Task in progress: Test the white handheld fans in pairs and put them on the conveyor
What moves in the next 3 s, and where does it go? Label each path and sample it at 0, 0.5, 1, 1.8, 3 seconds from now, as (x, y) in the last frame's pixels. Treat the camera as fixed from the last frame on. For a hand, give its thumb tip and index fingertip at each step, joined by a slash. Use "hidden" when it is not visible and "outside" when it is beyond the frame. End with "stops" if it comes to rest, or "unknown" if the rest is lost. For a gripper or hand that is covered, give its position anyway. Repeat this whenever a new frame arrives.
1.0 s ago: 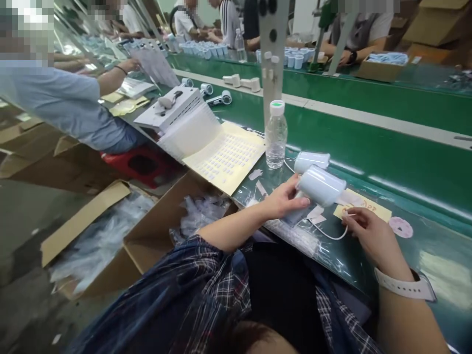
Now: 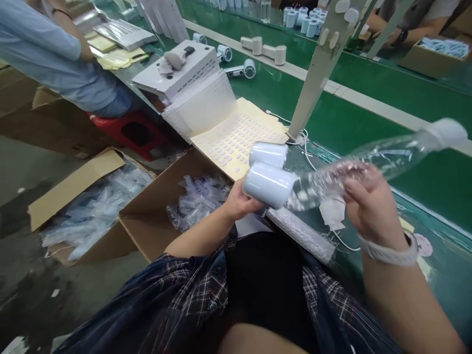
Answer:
pair of white handheld fans: (267, 177) (321, 174) (291, 165) (289, 179) (353, 212)
clear plastic bottle with white cap: (369, 167) (367, 287) (339, 208) (309, 125) (309, 125)
white wiping cloth: (334, 209) (334, 209) (334, 209) (341, 201) hidden
left hand: (265, 202)/(270, 181) (318, 190)/(315, 189) (289, 171)/(294, 165) (303, 195)/(297, 181) (350, 251)/(347, 204)
right hand: (332, 173)/(333, 165) (367, 241)/(325, 246) unknown

